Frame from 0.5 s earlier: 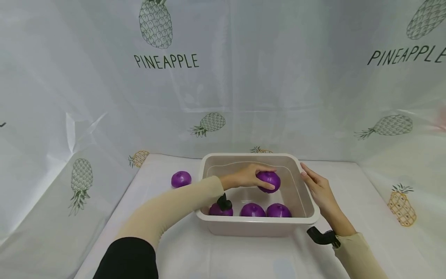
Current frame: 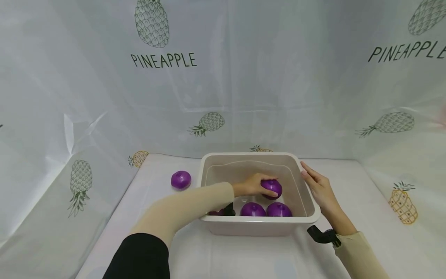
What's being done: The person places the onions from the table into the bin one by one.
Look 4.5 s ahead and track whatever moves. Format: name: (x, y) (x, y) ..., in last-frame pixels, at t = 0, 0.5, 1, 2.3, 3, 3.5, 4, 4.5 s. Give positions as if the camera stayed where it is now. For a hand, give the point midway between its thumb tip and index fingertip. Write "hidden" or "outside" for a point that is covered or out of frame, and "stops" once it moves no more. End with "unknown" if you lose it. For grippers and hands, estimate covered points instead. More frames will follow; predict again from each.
left hand: (281, 188) (282, 196) (284, 192) (221, 139) (186, 150) (183, 168) (183, 176) (183, 176)

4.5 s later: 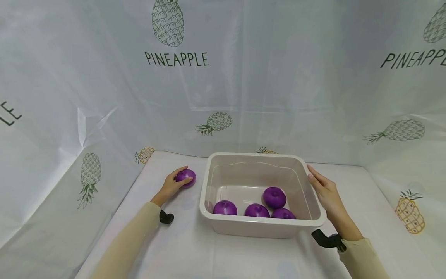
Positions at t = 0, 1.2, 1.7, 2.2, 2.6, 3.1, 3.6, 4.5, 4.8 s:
purple onion: (185, 177) (185, 162) (194, 152) (220, 154) (237, 163) (246, 165) (256, 173) (257, 189) (254, 189)
left hand: (189, 173) (186, 156) (196, 146) (224, 148) (244, 159) (254, 161) (265, 172) (267, 192) (265, 193)

